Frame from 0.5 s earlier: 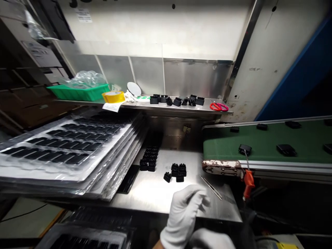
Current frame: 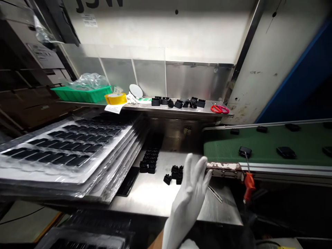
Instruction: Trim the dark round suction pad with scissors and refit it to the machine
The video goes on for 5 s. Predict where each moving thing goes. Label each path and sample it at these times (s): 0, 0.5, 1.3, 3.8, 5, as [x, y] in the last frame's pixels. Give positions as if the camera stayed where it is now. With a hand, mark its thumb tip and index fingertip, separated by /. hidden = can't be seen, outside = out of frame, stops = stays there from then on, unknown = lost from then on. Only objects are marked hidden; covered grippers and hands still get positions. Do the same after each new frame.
black plastic housing: [167, 179] [167, 179] [167, 179] [167, 178] [183, 169]
left hand: [187, 182]/[191, 156] [177, 182]/[190, 160] [178, 178]/[199, 160] [166, 182]/[166, 171] [187, 163]/[185, 157]

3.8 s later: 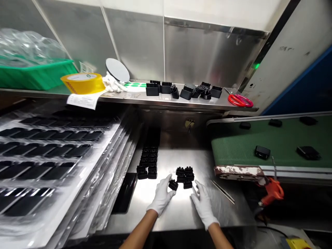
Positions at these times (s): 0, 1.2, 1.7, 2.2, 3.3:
black plastic housing: [173, 185] [216, 189] [180, 194] [181, 183] [182, 181]
left hand: [174, 191]/[171, 175] [222, 193]/[213, 180] [177, 202]/[178, 195] [182, 191]/[174, 168] [180, 184]/[172, 165]

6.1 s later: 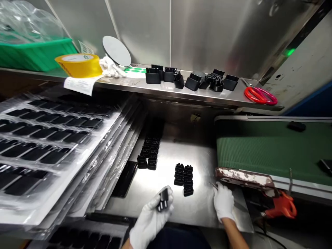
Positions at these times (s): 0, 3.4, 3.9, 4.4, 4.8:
black plastic housing: [163, 199] hidden hidden hidden [176, 186]
black plastic housing: [327, 167] [327, 167] [326, 152] [232, 214] [194, 196]
black plastic housing: [296, 127] [296, 127] [303, 116] [247, 155] [164, 218]
slim trimming knife: [220, 193] hidden hidden hidden [220, 185]
left hand: [165, 198]/[169, 188] [231, 149]/[226, 144] [312, 120]/[303, 121] [266, 168]/[256, 157] [163, 205]/[170, 207]
right hand: [215, 187]/[217, 185] [329, 188]/[322, 181] [318, 154]/[315, 151] [219, 218]/[213, 212] [191, 201]/[189, 194]

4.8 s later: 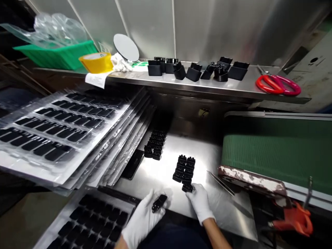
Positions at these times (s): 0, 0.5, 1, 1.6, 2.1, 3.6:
black plastic housing: [188, 188] [173, 189] [173, 189] [173, 189] [173, 189] [187, 186]
black plastic housing: [159, 203] [142, 197] [138, 216] [138, 215] [147, 212] [171, 184]
slim trimming knife: [222, 183] [215, 184] [168, 222] [166, 219] [185, 191] [213, 190]
left hand: [158, 190]/[165, 194] [149, 204]/[161, 190] outside/[162, 217] [161, 246]/[165, 213] [164, 232]/[171, 217] [176, 192]/[175, 168]
right hand: [189, 193]/[189, 187] [214, 184]/[214, 183] [181, 230]/[171, 201] [179, 220]/[172, 202] [177, 201]/[180, 210] [184, 191]/[194, 174]

